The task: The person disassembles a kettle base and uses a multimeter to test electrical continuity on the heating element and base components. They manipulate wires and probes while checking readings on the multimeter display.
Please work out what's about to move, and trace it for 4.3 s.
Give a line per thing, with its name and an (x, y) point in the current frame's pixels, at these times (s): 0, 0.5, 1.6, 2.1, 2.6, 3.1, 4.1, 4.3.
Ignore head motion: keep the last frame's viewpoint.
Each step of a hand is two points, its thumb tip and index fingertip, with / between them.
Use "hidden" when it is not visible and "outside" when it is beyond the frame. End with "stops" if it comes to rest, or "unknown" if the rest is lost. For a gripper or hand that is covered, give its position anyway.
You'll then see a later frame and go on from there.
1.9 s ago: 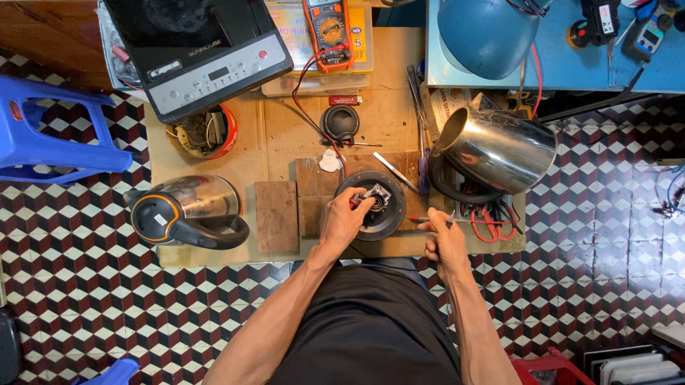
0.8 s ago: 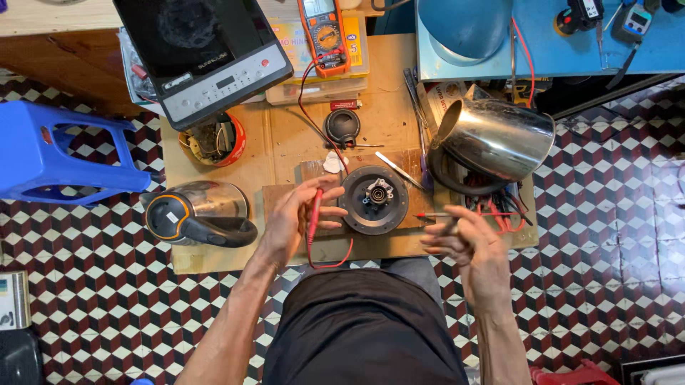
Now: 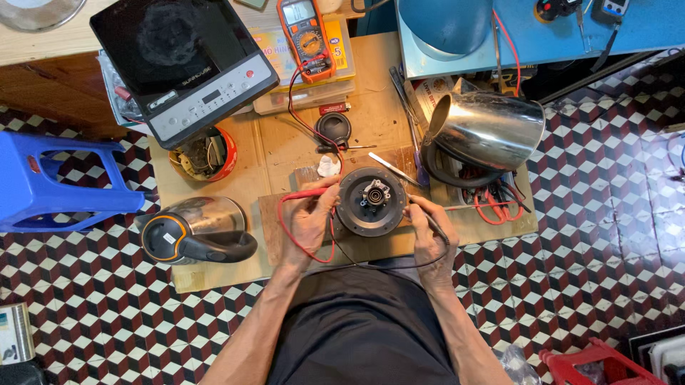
red multimeter probe: (307, 194) (336, 191) (337, 185) (337, 183) (337, 183) (342, 187) stops
black multimeter probe: (430, 221) (412, 208) stops
left hand: (335, 191)/(338, 181) (356, 190)/(357, 187) (357, 182)/(362, 183) (357, 182)/(362, 181) (355, 180)/(361, 180) (362, 188)/(366, 188) stops
right hand: (417, 208)/(414, 197) (394, 198)/(393, 196) (389, 201)/(387, 199) (389, 201)/(387, 199) (390, 200)/(388, 198) stops

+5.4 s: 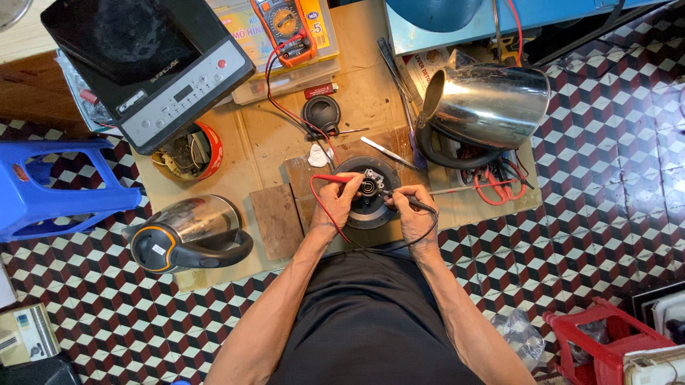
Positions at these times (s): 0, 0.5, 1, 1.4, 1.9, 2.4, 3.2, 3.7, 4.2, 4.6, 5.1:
red multimeter probe: (336, 179) (336, 178) (337, 176) (337, 175) (335, 174) (306, 205) (284, 217) (297, 222) stops
black multimeter probe: (415, 202) (416, 201) (416, 199) (416, 198) (417, 196) (351, 210) (259, 174) stops
kettle thermostat coupler: (370, 184) (370, 184) (370, 184) (370, 184) (370, 184) (370, 184) (360, 189) (359, 191) (361, 189) (367, 182) (337, 179)
left hand: (358, 180)/(363, 179) (358, 179)/(363, 179) (359, 177)/(364, 177) (359, 176)/(364, 176) (359, 174)/(364, 174) (318, 194)/(337, 199) (279, 232)/(266, 219) (343, 198)/(344, 182) (371, 207)/(357, 174) (374, 198)/(356, 171) (352, 188)/(335, 173)
right hand: (396, 194)/(395, 193) (397, 192)/(395, 192) (398, 190)/(396, 190) (399, 190)/(397, 190) (399, 188)/(396, 188) (350, 225)/(339, 195) (355, 200)/(360, 175) (372, 194)/(373, 177) (383, 191)/(372, 181) (394, 184)/(380, 180) (508, 174)/(501, 173)

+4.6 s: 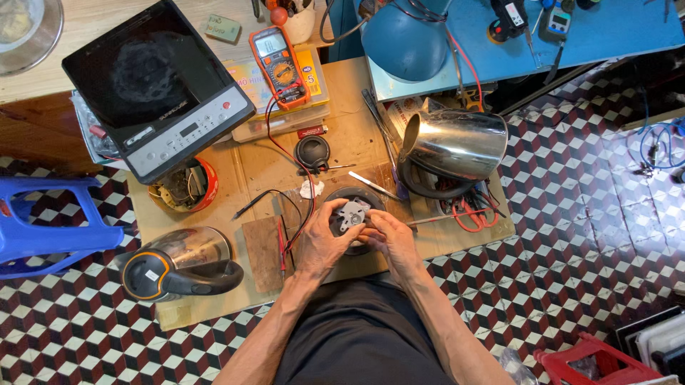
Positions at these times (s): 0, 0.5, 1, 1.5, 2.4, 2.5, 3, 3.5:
kettle thermostat coupler: (352, 215) (324, 211) (320, 239) (328, 215) (315, 227) (315, 225) (330, 257) (334, 257)
round black kettle base cover: (352, 220) (352, 220) (367, 218) (365, 183) (357, 142) stops
left hand: (359, 228)/(342, 204) (340, 218)/(323, 207) (334, 243)/(322, 241) (336, 226)/(327, 218) (327, 233)/(313, 222) (325, 232)/(313, 222) (324, 257)/(329, 249) (330, 236)/(327, 240)
right hand: (377, 215)/(364, 213) (477, 206)/(471, 206) (396, 220)/(399, 206) (397, 190)/(392, 193) (454, 200)/(453, 206) (465, 197)/(464, 201) (457, 187)/(462, 192) (475, 192)/(477, 187)

